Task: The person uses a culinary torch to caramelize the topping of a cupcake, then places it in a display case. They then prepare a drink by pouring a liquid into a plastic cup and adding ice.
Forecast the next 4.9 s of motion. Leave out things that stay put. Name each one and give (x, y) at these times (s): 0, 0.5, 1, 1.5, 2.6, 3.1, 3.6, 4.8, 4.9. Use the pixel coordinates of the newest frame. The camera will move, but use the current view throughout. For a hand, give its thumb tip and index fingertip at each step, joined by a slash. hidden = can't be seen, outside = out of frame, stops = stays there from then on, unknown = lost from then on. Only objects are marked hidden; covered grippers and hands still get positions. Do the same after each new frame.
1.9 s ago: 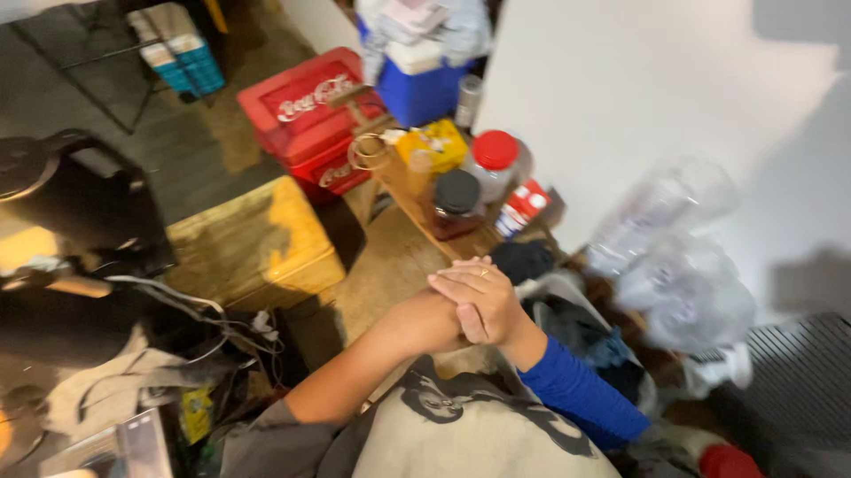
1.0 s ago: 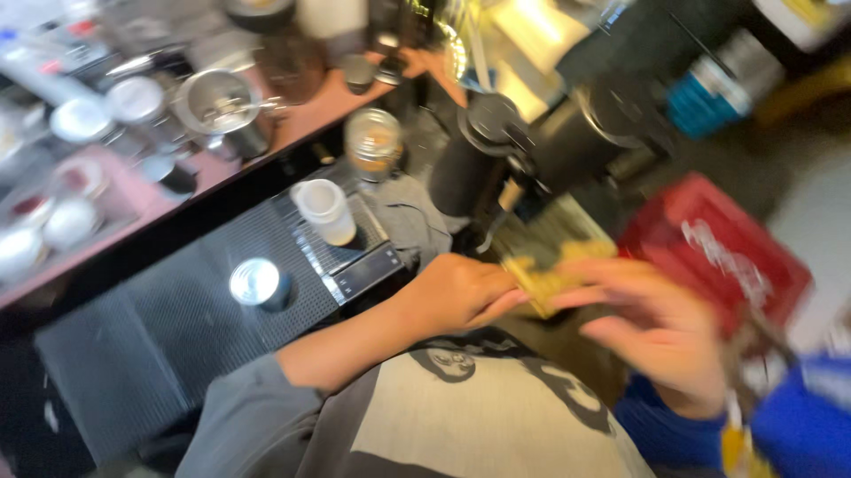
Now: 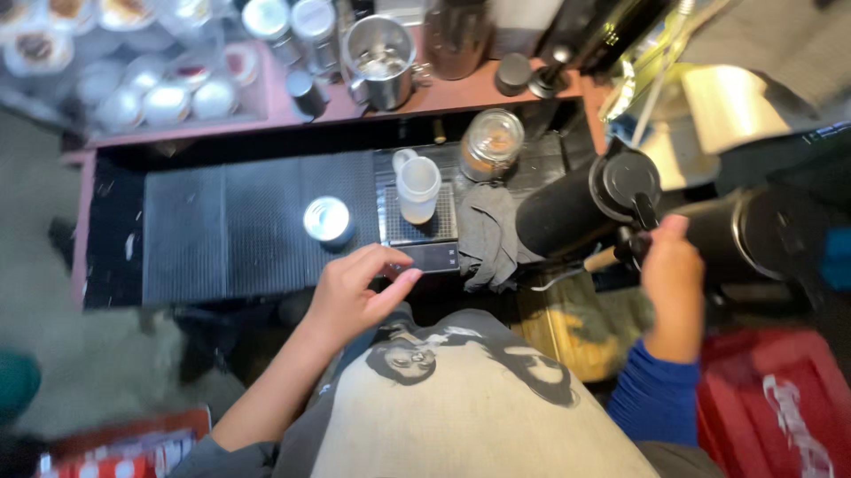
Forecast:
black spouted jug with lid and handle: (593, 203) (569, 275) (424, 474) outside outside outside outside hidden hidden
left hand: (417, 274)/(405, 260) (364, 254)/(361, 253) (428, 449)/(465, 447) outside outside outside outside (299, 276)/(335, 301) (306, 276)/(333, 275)
right hand: (678, 216)/(631, 232) (621, 369)/(578, 317) outside outside outside outside outside (404, 347)/(449, 329) (407, 331)/(445, 312)

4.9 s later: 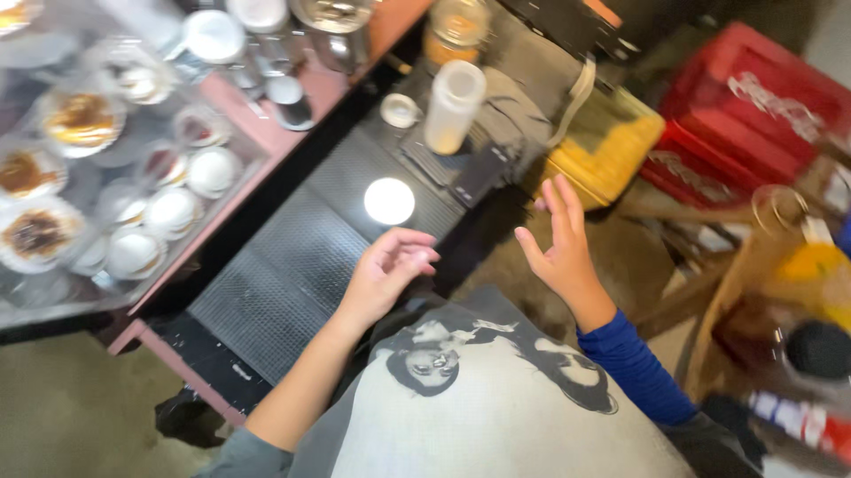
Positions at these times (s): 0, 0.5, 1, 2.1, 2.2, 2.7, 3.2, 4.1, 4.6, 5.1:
left hand: (421, 252)/(431, 240) (414, 234)/(369, 193) (389, 227)/(357, 215) (324, 233)/(310, 227) (299, 217)/(289, 214) outside outside outside unknown
right hand: (519, 232)/(541, 189) (552, 31)/(532, 46) unknown

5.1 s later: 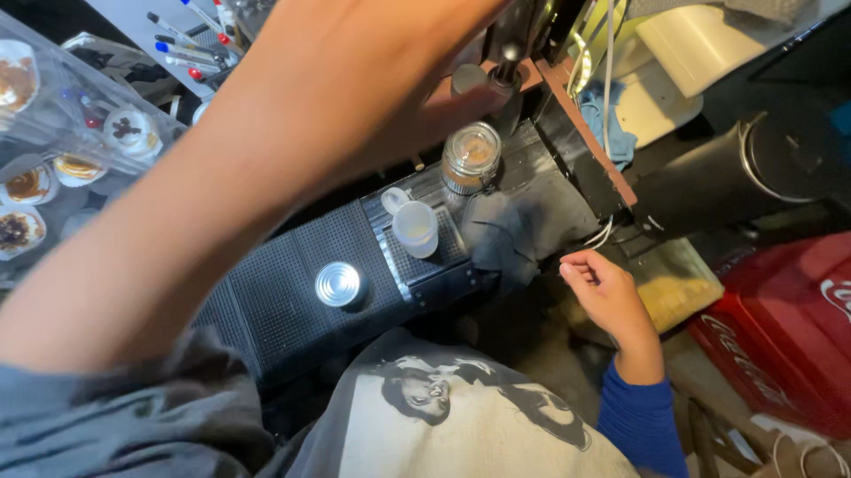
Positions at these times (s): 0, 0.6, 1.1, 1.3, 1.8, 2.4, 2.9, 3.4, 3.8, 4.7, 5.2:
left hand: (441, 131)/(453, 38) (390, 364)/(398, 341) (517, 354)/(531, 341) (607, 393)/(627, 387) (724, 475)/outside (770, 391)/(787, 386) (807, 336)/(806, 325) outside outside outside/(849, 263) (612, 265)/(610, 267)
right hand: (563, 268)/(564, 261) (490, 380)/(503, 367) (580, 427)/(590, 418) (647, 449)/(657, 446) outside (758, 409)/(770, 406) (785, 311)/(789, 289) outside/(844, 255) outside/(834, 235) (820, 257)/(801, 240) (724, 303)/(699, 282)

